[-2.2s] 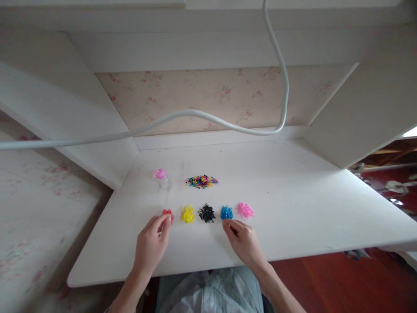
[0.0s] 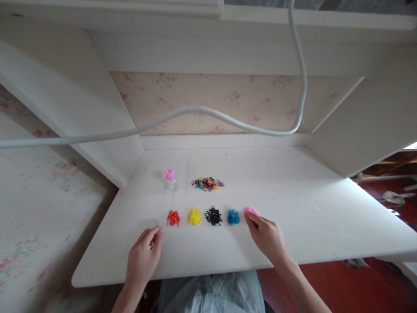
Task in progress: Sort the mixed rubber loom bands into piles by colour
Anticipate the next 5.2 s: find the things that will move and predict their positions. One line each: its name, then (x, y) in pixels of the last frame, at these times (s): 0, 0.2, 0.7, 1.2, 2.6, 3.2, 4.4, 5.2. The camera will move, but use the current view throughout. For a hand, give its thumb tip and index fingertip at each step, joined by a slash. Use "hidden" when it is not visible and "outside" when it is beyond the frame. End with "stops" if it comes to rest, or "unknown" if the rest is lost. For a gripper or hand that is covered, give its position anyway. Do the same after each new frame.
blue loom band: hidden hidden hidden (200, 184) (231, 212) hidden hidden hidden
left hand: (162, 232)/(162, 229) (182, 220)/(184, 218) (200, 189)/(200, 187) (201, 187)/(200, 188) (231, 213)/(228, 218) (162, 227)/(162, 225) (153, 235)/(153, 232) (153, 235)/(153, 232)
right hand: (247, 217)/(244, 216) (256, 224)/(254, 223) (255, 231)/(250, 228) (255, 231)/(251, 227) (254, 231)/(250, 228) (241, 211)/(238, 211) (223, 186)/(222, 185) (215, 190)/(214, 190)

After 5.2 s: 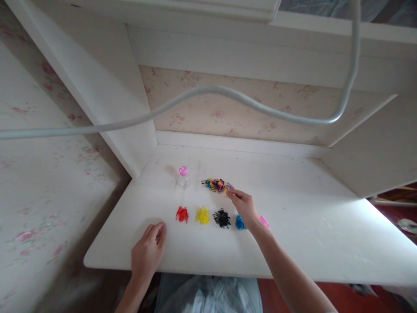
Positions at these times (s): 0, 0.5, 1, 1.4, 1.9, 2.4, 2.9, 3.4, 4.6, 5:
yellow loom band: (227, 192) (206, 207) hidden hidden hidden hidden hidden hidden hidden hidden
yellow loom band: hidden (229, 195) (229, 195) (229, 195) (229, 195) (229, 195) (229, 195) (229, 195) (222, 200) (204, 211)
pink loom band: hidden hidden hidden hidden hidden (227, 188) (257, 213) (262, 216) hidden hidden
left hand: (164, 229)/(164, 225) (164, 229)/(164, 226) (173, 224)/(173, 222) (225, 207)/(223, 208) (232, 196)/(230, 196) (229, 190)/(226, 192) (258, 211)/(255, 214) (261, 210)/(258, 211) (165, 227)/(164, 227) (165, 227)/(165, 227)
right hand: (228, 192)/(226, 192) (210, 208)/(207, 211) (250, 217)/(246, 216) (274, 236)/(271, 234) (268, 237)/(263, 235) (268, 237)/(262, 235) (268, 237)/(262, 235) (268, 238)/(262, 234) (226, 200)/(225, 206) (207, 209)/(208, 217)

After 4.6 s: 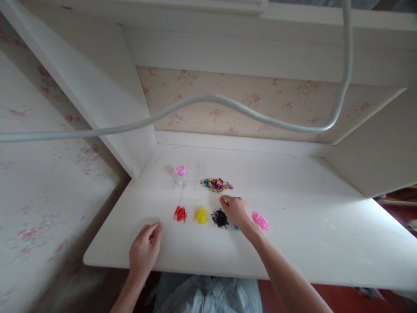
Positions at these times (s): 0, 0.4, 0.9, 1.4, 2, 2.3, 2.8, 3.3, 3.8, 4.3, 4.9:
yellow loom band: (220, 200) (201, 210) hidden hidden hidden hidden hidden hidden hidden hidden hidden
blue loom band: hidden hidden hidden hidden (204, 183) (204, 184) (202, 189) (238, 210) stops
left hand: (161, 227)/(161, 226) (161, 226)/(162, 227) (169, 223)/(170, 223) (206, 190)/(205, 191) (207, 187)/(204, 186) (207, 186)/(205, 186) (202, 191)/(201, 192) (241, 210)/(238, 215) (234, 199)/(233, 203) (160, 221)/(158, 220) (159, 223)/(159, 222)
right hand: (223, 200)/(223, 205) (203, 209)/(205, 216) (229, 220)/(226, 225) (252, 241)/(246, 238) (250, 241)/(245, 239) (250, 241)/(245, 239) (249, 242)/(245, 239) (250, 242)/(245, 239) (250, 241)/(245, 239) (239, 201)/(237, 201) (234, 187)/(233, 188)

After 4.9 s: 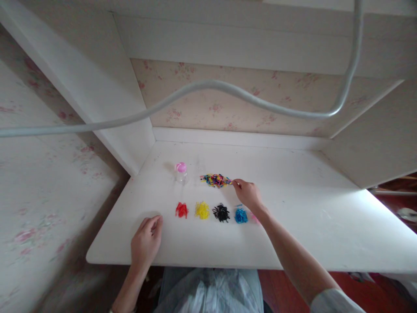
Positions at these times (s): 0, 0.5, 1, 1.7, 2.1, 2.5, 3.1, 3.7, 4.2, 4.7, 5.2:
yellow loom band: (231, 182) (208, 206) hidden hidden hidden hidden hidden hidden hidden hidden hidden
red loom band: hidden hidden hidden (204, 178) (204, 179) (200, 193) (187, 203) hidden hidden hidden hidden
yellow loom band: hidden hidden hidden hidden hidden hidden hidden hidden (210, 184) (202, 198) hidden
left hand: (161, 220)/(161, 218) (162, 220)/(163, 219) (164, 218)/(165, 218) (204, 184)/(204, 180) (203, 181)/(203, 181) (200, 195)/(199, 198) (186, 201)/(187, 201) (162, 217)/(162, 215) stops
right hand: (235, 182)/(233, 183) (212, 209)/(208, 210) (229, 213)/(224, 212) (247, 237)/(241, 233) (247, 238)/(241, 233) (247, 238)/(240, 233) (247, 233)/(241, 229) (213, 190)/(213, 189) (211, 185)/(209, 188) (206, 197)/(200, 199) (214, 199)/(211, 205)

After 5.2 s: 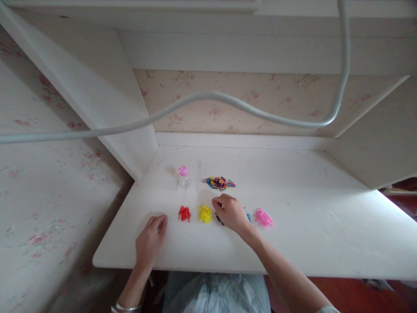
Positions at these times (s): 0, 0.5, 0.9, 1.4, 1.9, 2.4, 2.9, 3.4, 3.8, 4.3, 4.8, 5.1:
pink loom band: hidden hidden (207, 180) (207, 182) (212, 182) (224, 188) (262, 208) hidden hidden hidden hidden hidden
black loom band: hidden hidden hidden hidden (212, 192) (212, 192) (212, 192) (212, 192) (212, 192) (212, 192) (213, 192) (223, 204)
left hand: (165, 221)/(166, 218) (196, 203)/(197, 203) (207, 181)/(205, 179) (207, 182)/(206, 183) (211, 184)/(211, 183) (224, 189)/(223, 189) (261, 208)/(260, 209) unknown
right hand: (217, 202)/(213, 208) (265, 238)/(260, 237) (262, 239)/(256, 237) (262, 238)/(256, 236) (262, 238)/(256, 235) (261, 239)/(257, 236) (262, 238)/(257, 235) (263, 239)/(257, 235) (262, 237)/(256, 235) (222, 197)/(220, 198) (216, 192)/(216, 195) (229, 205)/(226, 207)

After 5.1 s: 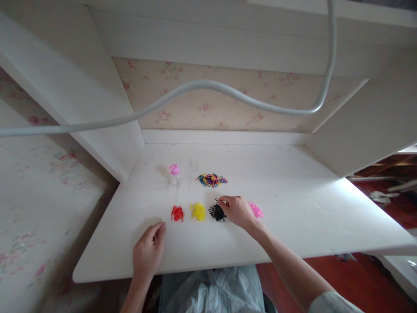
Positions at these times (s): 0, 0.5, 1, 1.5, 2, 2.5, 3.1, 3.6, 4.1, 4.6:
black loom band: hidden hidden hidden hidden (203, 183) (201, 186) (219, 204) hidden hidden hidden
left hand: (164, 228)/(164, 225) (165, 227)/(164, 225) (200, 203)/(199, 204) (214, 185)/(207, 187) (203, 187)/(202, 189) (201, 185)/(200, 188) (218, 204)/(216, 209) (186, 211)/(185, 211) (161, 226)/(162, 225) (164, 229)/(165, 228)
right hand: (222, 201)/(219, 204) (237, 208)/(233, 212) (255, 228)/(250, 227) (251, 230)/(246, 227) (251, 230)/(246, 227) (251, 230)/(246, 228) (251, 231)/(246, 227) (254, 219)/(248, 219) (206, 192)/(208, 191) (203, 187)/(205, 191)

